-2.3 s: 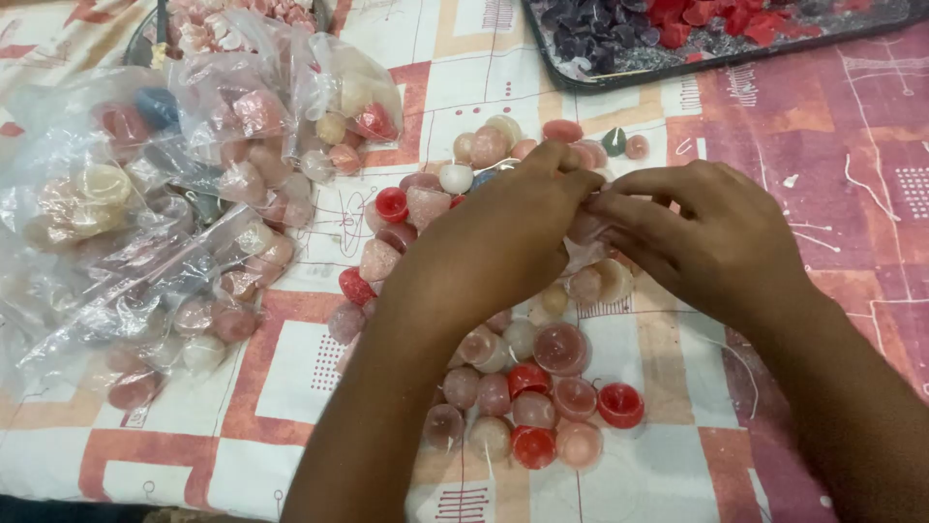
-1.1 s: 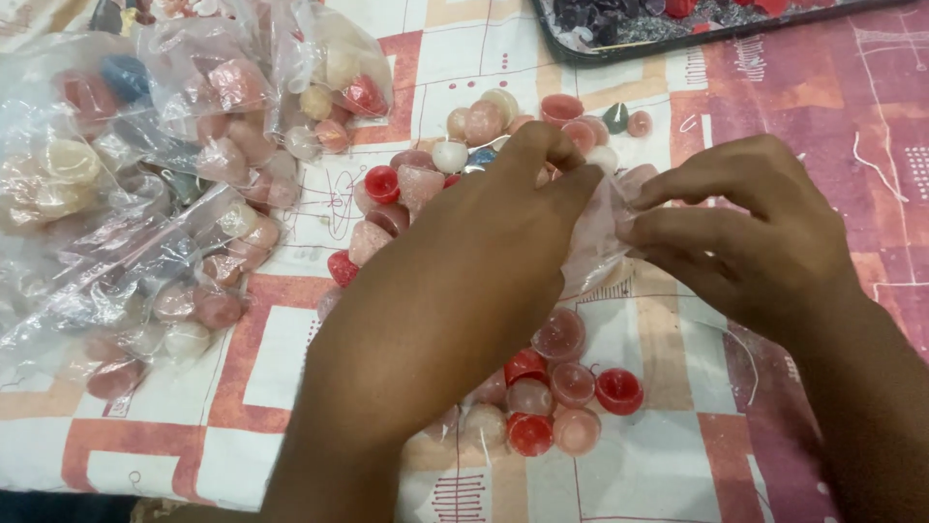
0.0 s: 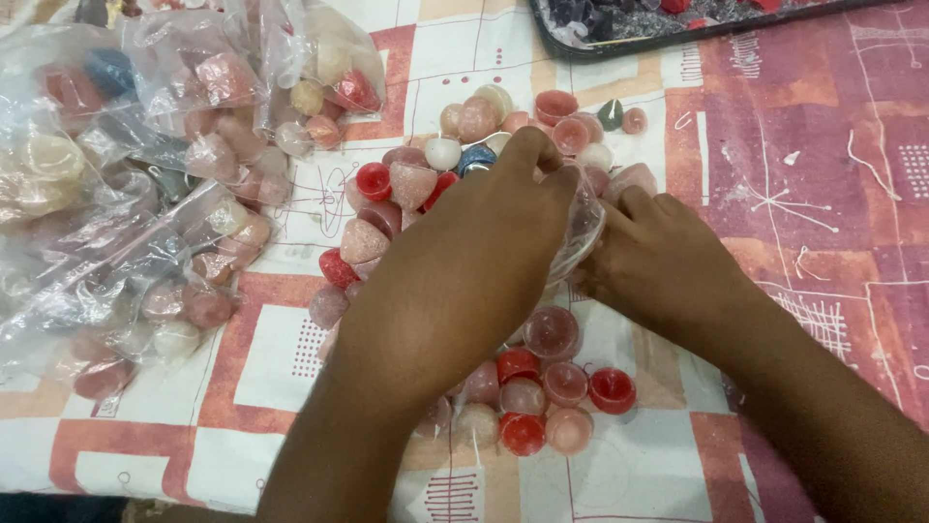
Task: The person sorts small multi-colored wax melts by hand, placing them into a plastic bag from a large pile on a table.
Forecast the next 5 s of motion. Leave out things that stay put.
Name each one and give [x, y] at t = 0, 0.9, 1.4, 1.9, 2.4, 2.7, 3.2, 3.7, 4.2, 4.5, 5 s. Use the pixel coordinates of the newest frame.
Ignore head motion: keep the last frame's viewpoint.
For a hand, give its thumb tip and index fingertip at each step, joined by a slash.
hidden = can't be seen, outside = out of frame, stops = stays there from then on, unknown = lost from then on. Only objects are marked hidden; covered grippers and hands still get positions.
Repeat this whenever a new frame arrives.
small clear zip bag: [579, 232] [576, 248] [582, 240] [589, 263] [588, 256] [588, 253] [587, 247] [587, 246] [601, 293] [606, 294] [610, 295]
peach pink wax melt: hidden hidden [619, 224] [623, 217] [580, 254] hidden hidden hidden hidden hidden hidden
small beige-pink wax melt: [581, 276] [576, 234] hidden hidden hidden hidden hidden hidden hidden hidden hidden
left hand: [533, 234]/[547, 186] [547, 242]/[584, 206] [539, 242]/[583, 195] [533, 277]/[577, 222] [539, 257]/[568, 222] [552, 287]/[589, 247] [531, 246]/[596, 201] [530, 272]/[598, 205] [542, 301]/[588, 261] [555, 296]/[587, 257] [559, 294]/[582, 267]
right hand: [579, 299]/[570, 237] [586, 255]/[587, 225] [668, 203]/[671, 180] [635, 247]/[626, 218] [592, 281]/[583, 247] [590, 281]/[612, 255] [628, 236]/[634, 205] [670, 220]/[653, 196] [661, 173]/[661, 156] [599, 199]/[610, 169] [588, 229]/[612, 188]

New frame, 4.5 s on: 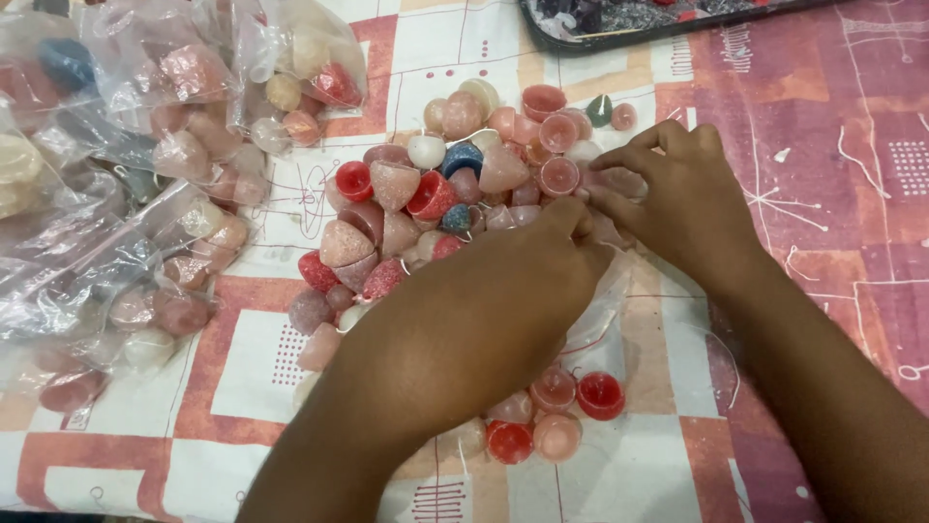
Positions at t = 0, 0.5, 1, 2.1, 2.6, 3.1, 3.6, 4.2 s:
small clear zip bag: [599, 302] [603, 304] [593, 281] [561, 258] [576, 247] [607, 233] [264, 117] [264, 161]
dusty pink wax melt: [592, 185] [595, 195] [661, 155] [557, 243] hidden hidden hidden hidden
left hand: [546, 305]/[579, 263] [550, 303]/[575, 273] [555, 294]/[598, 246] [534, 277]/[604, 206] [523, 210]/[551, 202] [590, 223]/[578, 213] [222, 117]/[213, 139] [223, 144]/[218, 154]
right hand: [592, 197]/[602, 166] [580, 228]/[605, 185] [696, 142]/[736, 64] [582, 284]/[595, 227] [632, 219]/[642, 190] [658, 217]/[654, 162] [627, 209]/[621, 193] [615, 229]/[609, 205]

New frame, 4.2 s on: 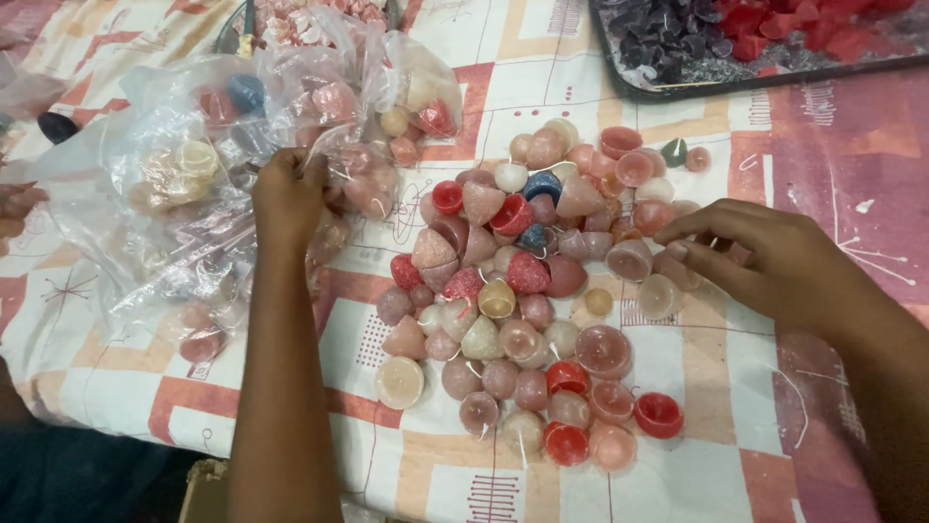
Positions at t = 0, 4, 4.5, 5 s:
larger clear zip bag: hidden hidden outside [561, 450]
left hand: [327, 160]/[320, 169] [365, 479]/[342, 459] outside [558, 390]/[566, 331]

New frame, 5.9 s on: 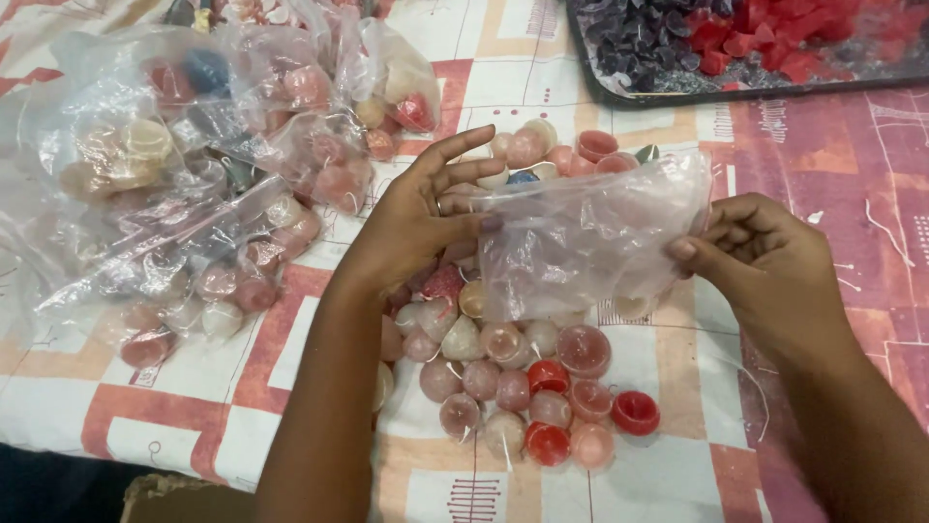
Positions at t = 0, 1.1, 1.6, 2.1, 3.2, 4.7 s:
larger clear zip bag: [595, 240] [618, 167] [646, 184] [657, 209] [605, 168] [629, 221]
left hand: [493, 233]/[491, 136] [545, 191]/[549, 142] [617, 179]/[598, 163] [606, 192]/[627, 173] [673, 295]/[718, 264] [571, 204]/[636, 148]
right hand: [683, 244]/[693, 232] [738, 208]/[793, 158] [676, 256]/[711, 228] [668, 266]/[691, 248] [650, 277]/[655, 242] [675, 281]/[675, 240]

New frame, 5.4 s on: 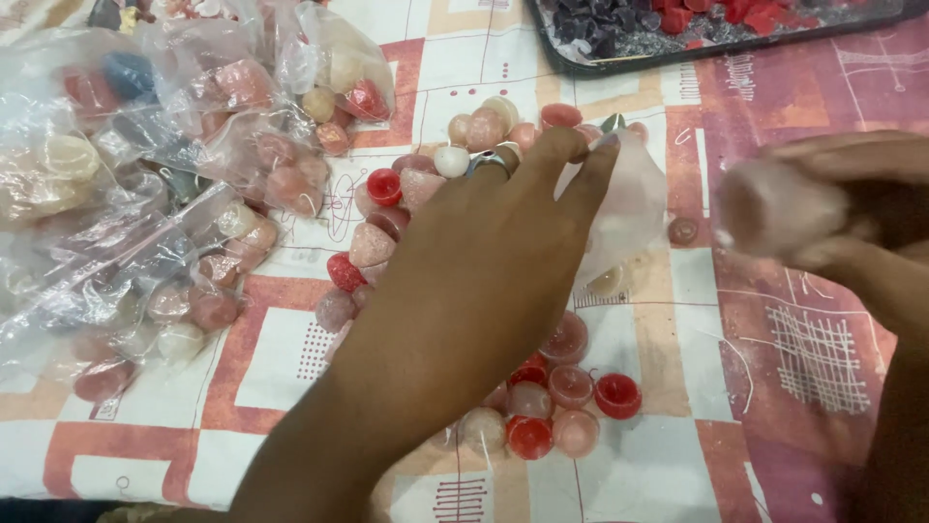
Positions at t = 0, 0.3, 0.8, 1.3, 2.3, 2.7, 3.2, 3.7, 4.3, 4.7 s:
larger clear zip bag: [621, 211] [631, 183] [614, 177] [609, 228] [576, 218] [587, 268] [586, 268] [634, 220] [629, 292] [646, 304]
pale pink cone wax melt: [780, 208] [640, 191] hidden hidden hidden hidden hidden hidden hidden hidden
cream wax melt: [605, 278] [605, 278] [605, 278] [614, 295] [565, 238] hidden hidden hidden hidden hidden
light pink cup wax melt: [587, 248] [587, 248] [587, 248] [587, 248] [587, 248] [629, 268] [587, 258] hidden hidden hidden
left hand: [545, 255]/[596, 139] [558, 225]/[610, 120] [552, 187]/[600, 71] [513, 269]/[597, 134] [497, 239]/[571, 120] [525, 264]/[567, 183] [544, 299]/[581, 180] [541, 256]/[615, 147] [546, 333]/[599, 244] [553, 381]/[598, 258]
right hand: [761, 250]/[746, 180] [652, 238]/[661, 164] [699, 188]/[700, 160] [637, 317]/[638, 280] [658, 200]/[654, 176] [608, 304]/[612, 256] [599, 311]/[616, 231] [674, 249]/[694, 232] [651, 200]/[648, 153] [610, 217]/[606, 175]

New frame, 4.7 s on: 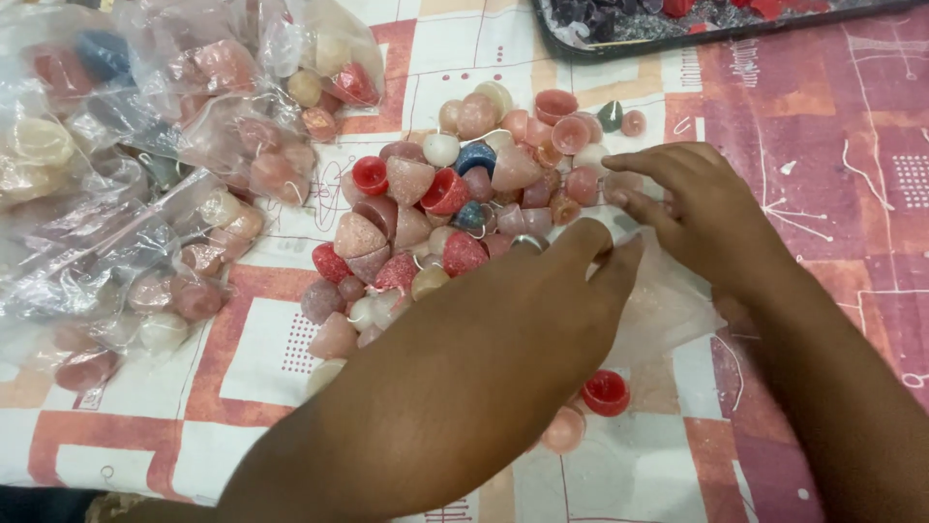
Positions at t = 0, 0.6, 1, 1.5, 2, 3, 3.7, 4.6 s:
larger clear zip bag: [660, 305] [550, 184] [631, 238] [617, 259] [635, 245] [660, 254] [691, 293] [351, 6]
large mauve wax melt: hidden [555, 325] [589, 289] [655, 217] [641, 234] hidden hidden hidden
left hand: [558, 383]/[609, 253] [486, 202]/[545, 79] [570, 256]/[653, 133] [578, 231]/[641, 137] [600, 241]/[662, 167] [600, 252]/[557, 214] [674, 268]/[646, 230] outside
right hand: [618, 206]/[615, 162] [576, 366]/[543, 310] [885, 322]/[838, 286] [676, 250]/[688, 193] [624, 253]/[654, 212] [710, 264]/[743, 224] [755, 247]/[773, 208] [699, 212]/[695, 189]

